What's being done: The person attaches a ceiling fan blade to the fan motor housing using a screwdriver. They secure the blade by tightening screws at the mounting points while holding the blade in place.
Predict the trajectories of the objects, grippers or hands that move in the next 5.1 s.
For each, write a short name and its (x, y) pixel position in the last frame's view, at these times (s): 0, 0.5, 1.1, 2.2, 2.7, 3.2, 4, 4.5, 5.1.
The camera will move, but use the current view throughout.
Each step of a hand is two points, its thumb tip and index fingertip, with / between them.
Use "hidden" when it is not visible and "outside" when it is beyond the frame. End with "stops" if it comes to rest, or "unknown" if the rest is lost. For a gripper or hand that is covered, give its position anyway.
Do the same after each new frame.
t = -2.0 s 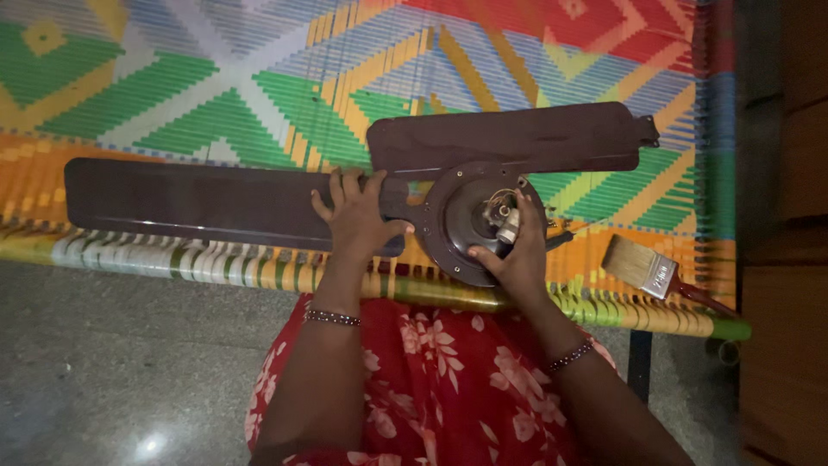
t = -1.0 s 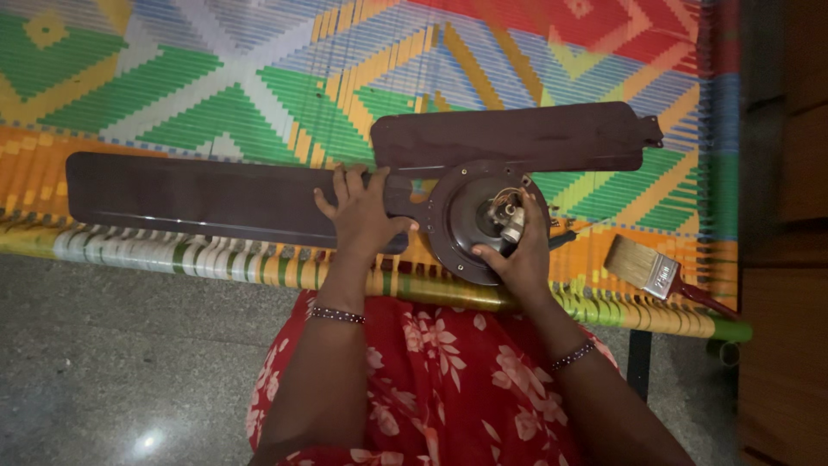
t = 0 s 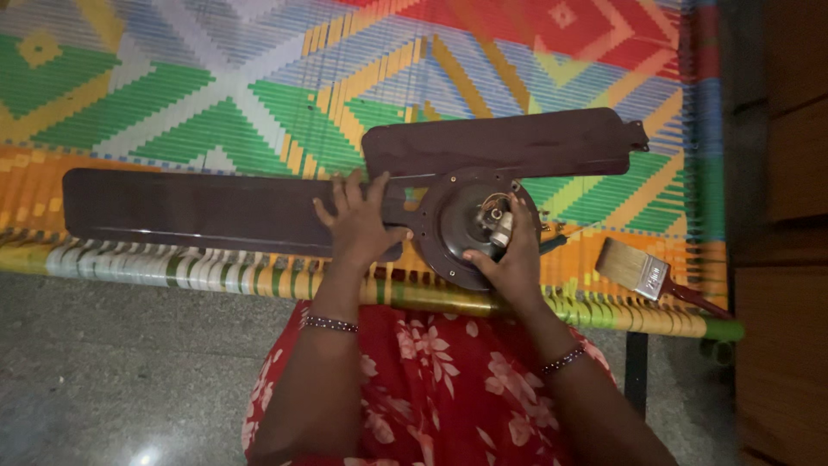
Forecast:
left hand: (411, 237)/(385, 172) (411, 241)/(414, 214) (402, 234)/(409, 206) (409, 236)/(412, 208) (410, 237)/(410, 208) (407, 239)/(409, 210) (404, 239)/(404, 207) (411, 239)/(413, 207) (408, 239)/(407, 210)
right hand: (461, 256)/(515, 196) (462, 255)/(515, 195) (462, 255)/(512, 194) (462, 255)/(514, 196) (462, 255)/(515, 196) (458, 256)/(514, 191) (549, 226)/(556, 222) (554, 224)/(561, 223) (564, 221)/(566, 214)

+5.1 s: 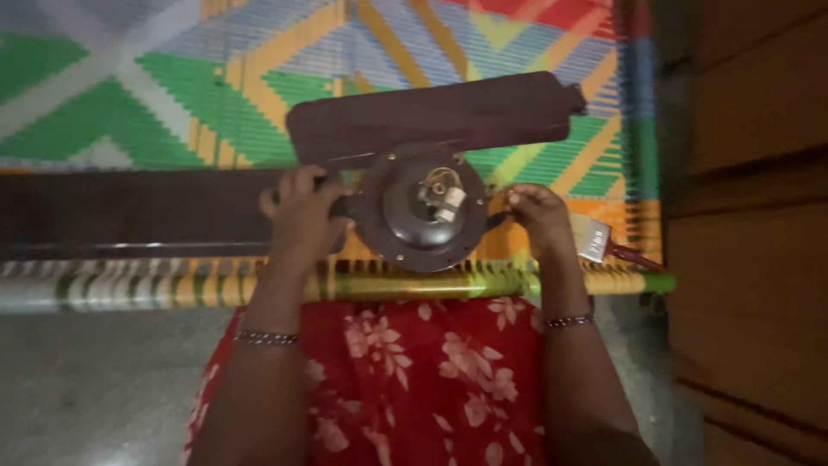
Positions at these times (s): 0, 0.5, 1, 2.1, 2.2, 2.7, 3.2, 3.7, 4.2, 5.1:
small silver screw: (510, 202) (508, 203) (370, 224) stops
right hand: (513, 196)/(514, 189) (514, 195)/(517, 189) (383, 230)/(381, 222) (381, 222)/(376, 217) (381, 221)/(377, 218) (383, 224)/(377, 219) (383, 235)/(376, 226) (386, 233)/(376, 223) (391, 233)/(373, 223) (529, 226)/(533, 233)

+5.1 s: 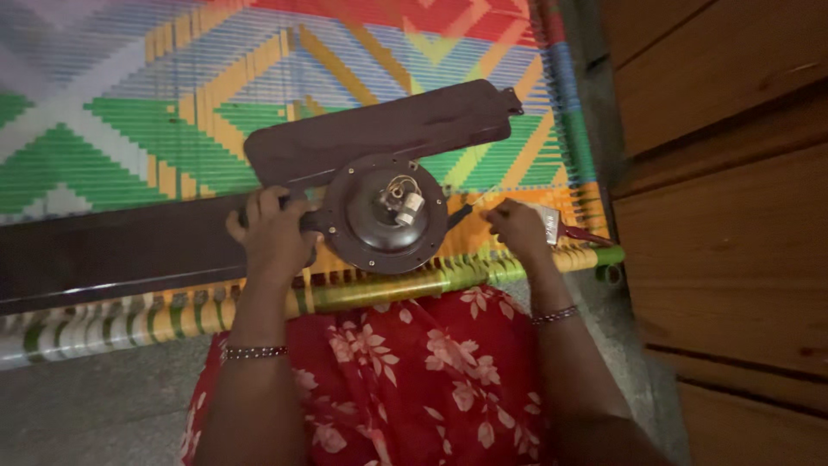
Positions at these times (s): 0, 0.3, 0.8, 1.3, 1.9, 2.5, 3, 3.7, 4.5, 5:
long dark brown fan blade: (133, 251) (99, 252) (110, 252) stops
black-handled screwdriver: (458, 216) (463, 214) (487, 156) (336, 187) (330, 193) (324, 197) (315, 205) (313, 208) (324, 206) (320, 207)
left hand: (319, 240)/(312, 212) (325, 236)/(317, 207) (331, 235)/(322, 208) (331, 235)/(322, 205) (331, 237)/(323, 208) (332, 235)/(322, 208) (332, 236)/(321, 210) (334, 235)/(322, 209) (334, 236)/(327, 204) (342, 234)/(336, 210)
right hand: (488, 216)/(494, 222) (480, 210)/(473, 200) (493, 174)/(501, 139) (357, 202)/(352, 177) (349, 202)/(347, 187) (345, 209)/(337, 190) (337, 215)/(330, 194) (332, 222)/(335, 205) (330, 223)/(357, 199) (325, 222)/(350, 199)

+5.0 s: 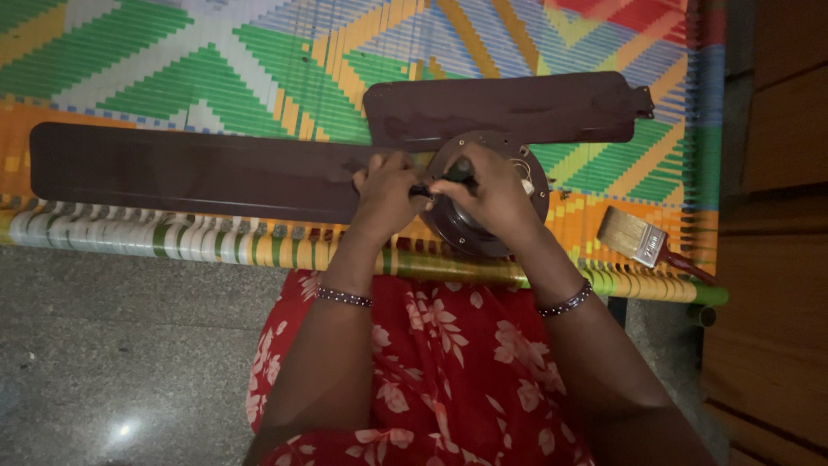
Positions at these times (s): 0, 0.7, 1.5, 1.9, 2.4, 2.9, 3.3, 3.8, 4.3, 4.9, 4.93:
black-handled screwdriver: (455, 175) (436, 171) (490, 145) (506, 154) (468, 170) (461, 171) (459, 171) (452, 173) (440, 175) stops
right hand: (429, 192)/(457, 174) (447, 190)/(439, 143) (478, 165)/(506, 94) (492, 166)/(526, 109) (457, 179)/(464, 144) (459, 182)/(460, 150) (458, 184)/(454, 149) (441, 189)/(446, 150) (428, 190)/(437, 138) (433, 185)/(440, 149) (434, 184)/(440, 149)

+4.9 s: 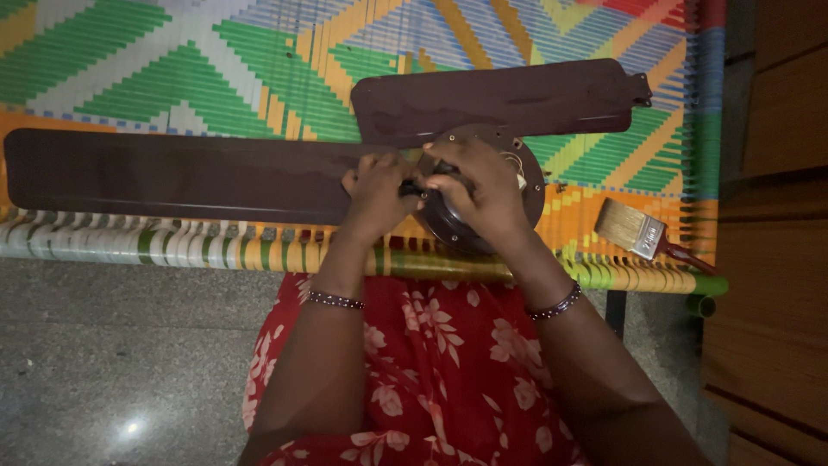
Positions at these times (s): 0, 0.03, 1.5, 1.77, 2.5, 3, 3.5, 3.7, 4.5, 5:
left hand: (422, 207)/(422, 190) (422, 207)/(422, 191) (433, 203)/(425, 184) (431, 201)/(424, 189) (416, 192)/(430, 188) (413, 191)/(427, 187) (416, 200)/(424, 181) (414, 199)/(423, 179) (418, 199)/(420, 169) (419, 198)/(420, 164)
right hand: (426, 183)/(432, 146) (426, 181)/(432, 146) (434, 178)/(435, 140) (432, 179)/(435, 152) (442, 171)/(441, 149) (439, 172)/(441, 152) (451, 163)/(447, 141) (457, 163)/(444, 139) (450, 172)/(452, 153) (441, 174)/(449, 129)

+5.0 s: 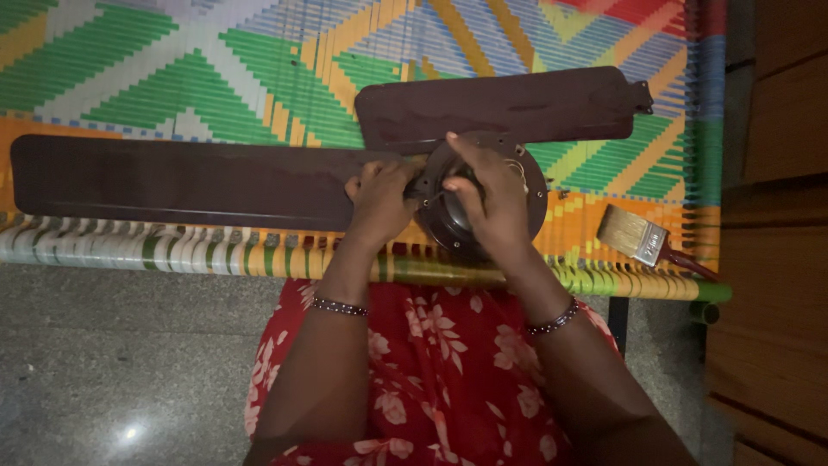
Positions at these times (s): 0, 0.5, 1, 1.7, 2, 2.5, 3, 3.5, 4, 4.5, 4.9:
right hand: (444, 180)/(452, 135) (464, 173)/(455, 134) (463, 170)/(457, 137) (449, 177)/(448, 135) (447, 174)/(446, 134) (432, 198)/(430, 161) (434, 191)/(436, 155) (452, 189)/(447, 152) (452, 190)/(455, 166) (464, 178)/(453, 145) (441, 192)/(449, 148)

